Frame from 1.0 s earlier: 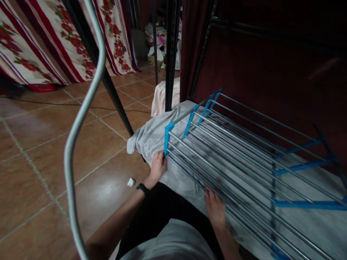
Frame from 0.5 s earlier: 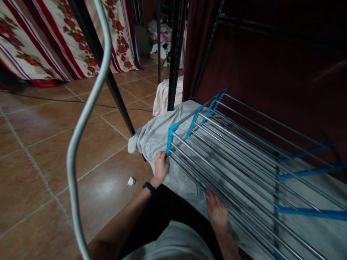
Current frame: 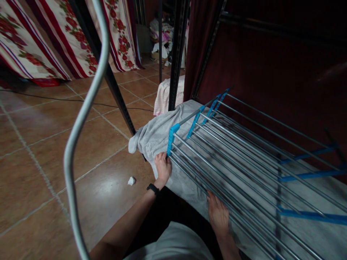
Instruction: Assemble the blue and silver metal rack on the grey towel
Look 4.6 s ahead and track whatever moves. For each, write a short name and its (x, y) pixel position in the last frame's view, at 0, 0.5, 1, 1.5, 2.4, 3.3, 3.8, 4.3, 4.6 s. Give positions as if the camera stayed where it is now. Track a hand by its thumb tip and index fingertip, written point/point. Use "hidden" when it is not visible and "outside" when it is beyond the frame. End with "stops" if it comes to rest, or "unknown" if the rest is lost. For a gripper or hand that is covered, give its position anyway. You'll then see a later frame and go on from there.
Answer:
blue and silver metal rack: (244, 164) (244, 165) (244, 165) (244, 165) (242, 163) (238, 163) (231, 148) stops
right hand: (209, 200)/(207, 193) (209, 199)/(207, 192) (210, 200)/(207, 193) (210, 199)/(207, 192) (209, 198)/(208, 195) (208, 197)/(205, 194) (207, 194)/(205, 192) stops

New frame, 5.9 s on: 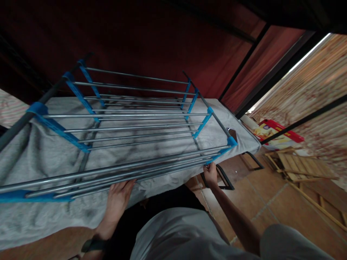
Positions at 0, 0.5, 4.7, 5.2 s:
blue and silver metal rack: (142, 129) (141, 129) (146, 134) (145, 132)
right hand: (206, 167)/(207, 166) (204, 166)/(207, 166) (201, 164)/(202, 163) (200, 164)/(201, 161)

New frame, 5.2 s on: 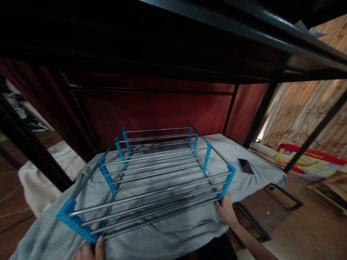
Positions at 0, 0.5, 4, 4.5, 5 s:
blue and silver metal rack: (161, 171) (159, 172) (171, 172) (168, 172) (160, 167)

